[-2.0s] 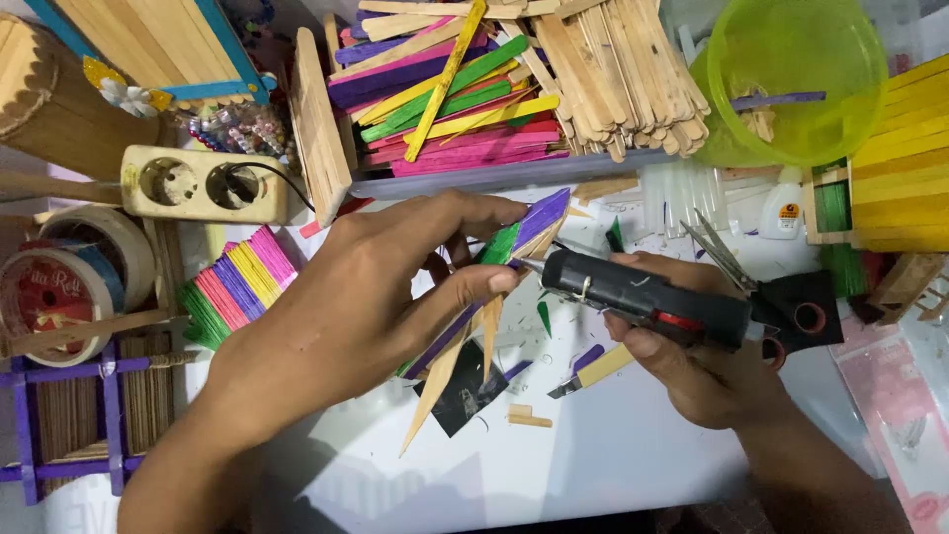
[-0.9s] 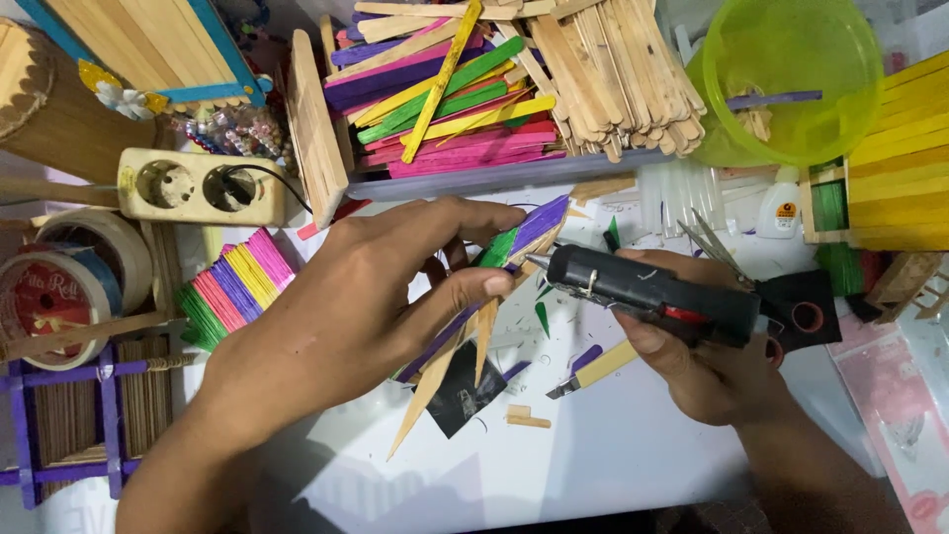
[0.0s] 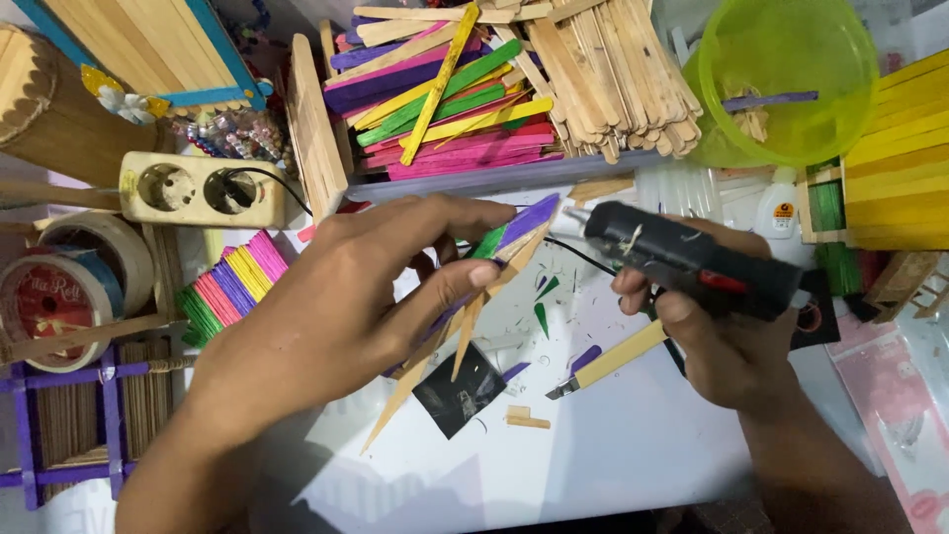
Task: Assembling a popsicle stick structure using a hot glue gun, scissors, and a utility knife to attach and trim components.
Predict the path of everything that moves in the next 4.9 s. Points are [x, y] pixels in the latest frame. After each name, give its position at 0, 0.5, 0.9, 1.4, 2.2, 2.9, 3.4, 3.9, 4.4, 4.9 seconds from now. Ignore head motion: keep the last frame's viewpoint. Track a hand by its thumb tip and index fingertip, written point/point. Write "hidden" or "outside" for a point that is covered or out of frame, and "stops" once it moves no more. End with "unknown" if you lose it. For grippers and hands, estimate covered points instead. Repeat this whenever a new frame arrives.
purple and green popsicle stick structure: [472, 291] [385, 200] [464, 245] [484, 271] [498, 307] [513, 335] stops
black hot glue gun: [690, 263] [584, 279] [540, 277] [553, 268] stops
small purple stick piece: [515, 371] [515, 371] [515, 371] [511, 375] [613, 332] [575, 343] [564, 333] [561, 324] [558, 327] [555, 330]
left hand: [492, 278]/[503, 222] [372, 153]/[384, 94] [468, 221]/[482, 161] [492, 258]/[508, 207] [510, 309]/[528, 262] [539, 351]/[566, 312] [528, 350]/[565, 310] [523, 345]/[562, 306] [540, 349]/[557, 309] [541, 347]/[561, 320]
right hand: [668, 298]/[679, 233] [619, 335]/[577, 249] [571, 310]/[538, 273] [529, 351]/[533, 368] [631, 334]/[633, 334] [594, 343]/[604, 337] [579, 340]/[592, 327] [574, 336]/[579, 318] [569, 337]/[571, 323] [567, 341]/[568, 326]

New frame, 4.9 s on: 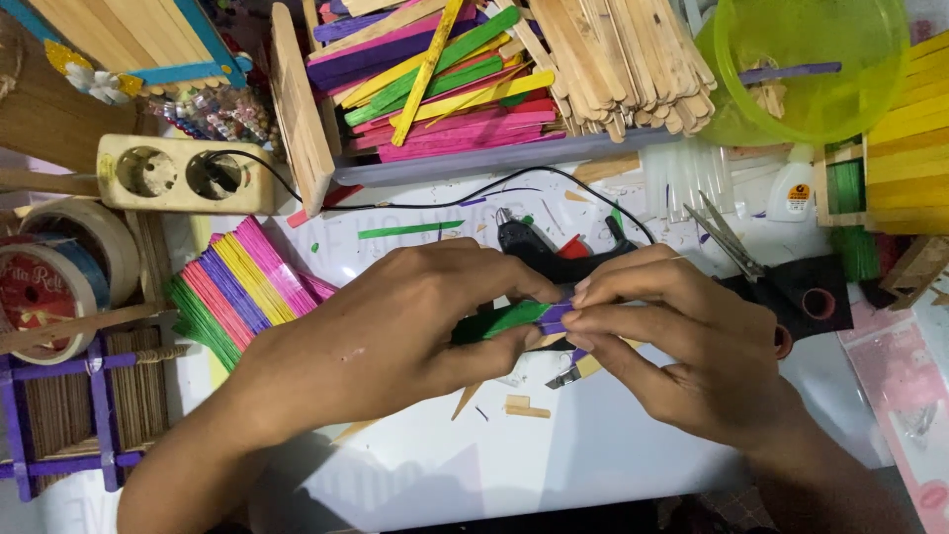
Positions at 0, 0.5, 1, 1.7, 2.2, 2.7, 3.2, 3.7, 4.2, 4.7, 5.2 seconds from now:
purple and green popsicle stick structure: [515, 323] [529, 323] [529, 322] [519, 319] [521, 324] [525, 318] [530, 322] [533, 333] [542, 335] [538, 328] [516, 319]
left hand: [540, 341]/[561, 311] [528, 338]/[572, 306] [529, 335]/[564, 302] [540, 343]/[561, 301] [544, 347]/[562, 303] [547, 338]/[571, 305] [534, 337]/[569, 309] [542, 349]/[567, 330] [535, 355]/[559, 329] [536, 348]/[570, 317] [533, 334]/[557, 294]
right hand: [568, 332]/[569, 317] [569, 334]/[570, 320] [566, 332]/[571, 317] [626, 299]/[608, 301] [576, 335]/[570, 316] [571, 324]/[562, 311] [566, 324]/[558, 318] [566, 333]/[557, 326] [594, 335]/[551, 311] [545, 339]/[555, 317] [662, 277]/[605, 279]

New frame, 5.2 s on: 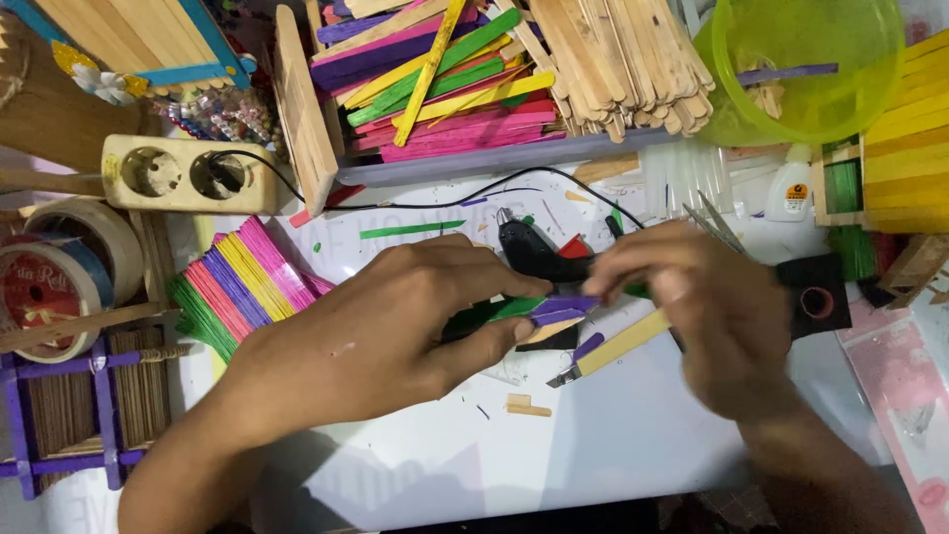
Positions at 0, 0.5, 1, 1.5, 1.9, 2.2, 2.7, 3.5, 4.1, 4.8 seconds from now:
purple and green popsicle stick structure: [516, 316] [477, 295] [517, 334] [534, 349] [533, 341] [544, 325] [538, 337] [565, 324] [565, 347] [581, 332]
left hand: [533, 331]/[557, 292] [504, 277]/[516, 230] [555, 339]/[568, 246] [571, 354]/[565, 268] [569, 343]/[590, 264] [563, 340]/[592, 266] [577, 331]/[594, 253] [571, 351]/[580, 271] [573, 389]/[574, 321] [559, 344]/[585, 293]
right hand: [660, 275]/[604, 277] [927, 256]/[891, 225] [576, 301]/[589, 286] [590, 308]/[600, 298] [809, 202]/[809, 239] [611, 316]/[629, 246] [602, 297]/[620, 250] [579, 337]/[586, 286] [579, 352]/[580, 320] [590, 370]/[613, 324]

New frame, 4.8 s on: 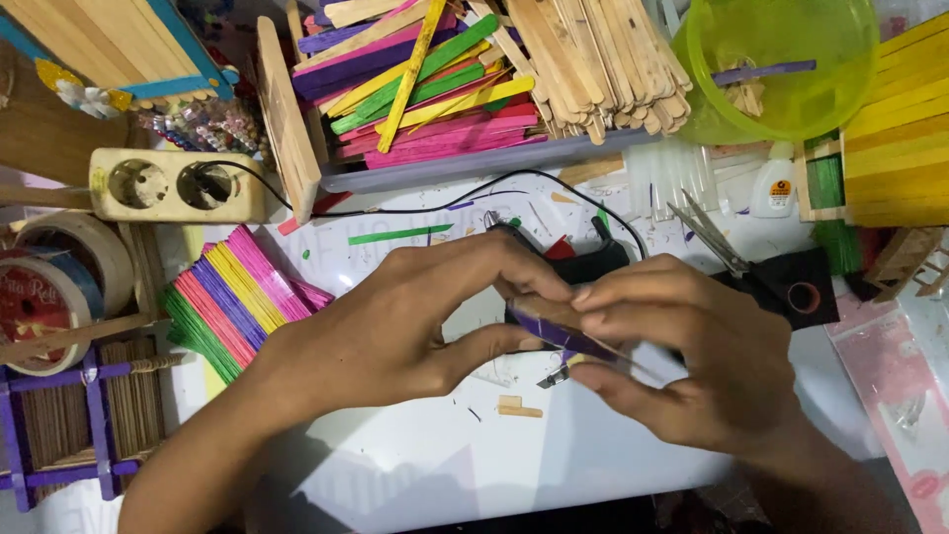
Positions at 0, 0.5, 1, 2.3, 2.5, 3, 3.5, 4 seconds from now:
purple and green popsicle stick structure: [560, 332] [545, 343] [543, 349] [496, 363] [525, 337] [514, 327] [511, 311] [505, 330]
left hand: [538, 345]/[562, 294] [557, 344]/[600, 238] [558, 362]/[594, 248] [523, 303]/[568, 302] [532, 344]/[560, 321] [509, 348]/[540, 318] [526, 325]/[546, 298] [519, 314]/[539, 287]
right hand: [572, 370]/[593, 324] [572, 325]/[599, 289] [583, 314]/[602, 301] [557, 360]/[565, 302] [536, 367]/[554, 322] [543, 341]/[543, 317] [544, 319]/[556, 305] [575, 301]/[595, 284]

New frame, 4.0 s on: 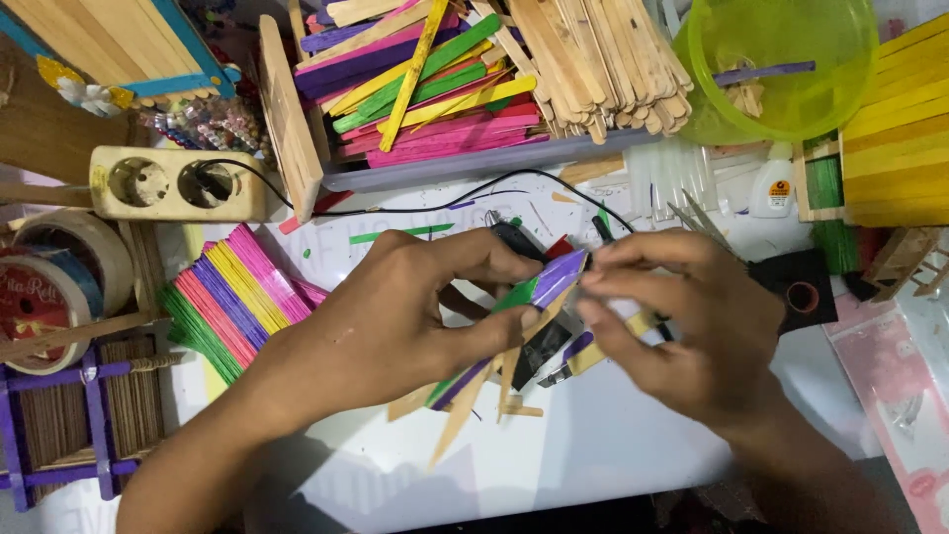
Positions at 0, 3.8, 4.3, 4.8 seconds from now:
purple and green popsicle stick structure: [507, 329] [512, 317] [517, 339] [491, 345]
left hand: [521, 313]/[540, 286] [536, 332]/[519, 285] [516, 402]/[514, 306] [498, 420]/[503, 329]

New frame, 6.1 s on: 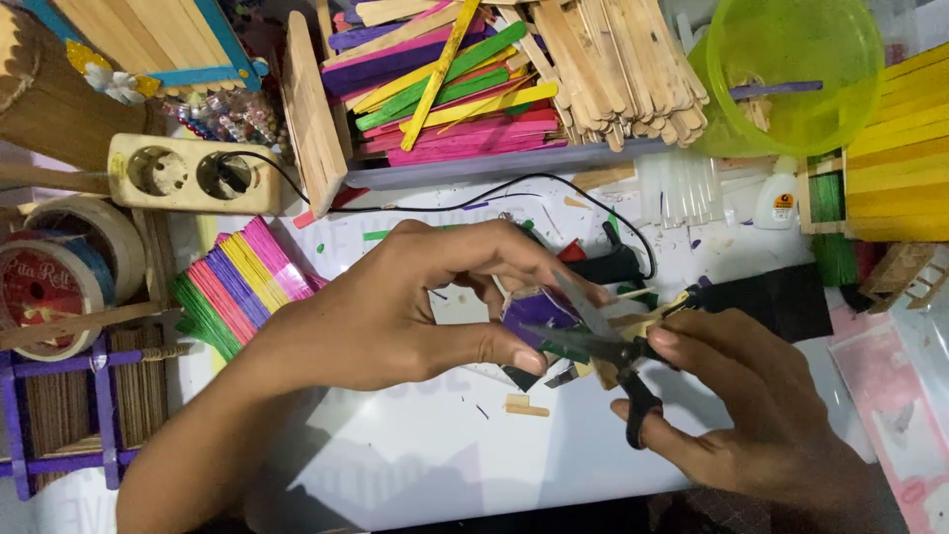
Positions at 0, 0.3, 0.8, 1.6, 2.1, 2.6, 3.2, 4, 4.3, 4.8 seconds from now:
purple and green popsicle stick structure: [549, 329] [551, 326] [564, 326] [546, 304] [554, 308] [518, 267] [531, 274] [535, 282] stops
scissors with black and red handles: [623, 353] [620, 347] [661, 338] [666, 342] [615, 327] [575, 276] [579, 275] [580, 280] stops
left hand: [544, 365]/[574, 288] [546, 369]/[578, 296] [548, 351]/[584, 273] [534, 311]/[554, 258] [543, 331]/[579, 262] [501, 281]/[531, 201] [516, 288]/[549, 208] [522, 299]/[546, 224] [519, 297]/[554, 227] [515, 300]/[558, 229]
right hand: [625, 402]/[656, 337] [626, 381]/[647, 347] [632, 415]/[677, 343] [630, 401]/[674, 310] [603, 382]/[615, 330] [603, 371]/[594, 281] [601, 338]/[602, 284] [599, 344]/[606, 294] [609, 342]/[606, 296] [611, 345]/[607, 293]

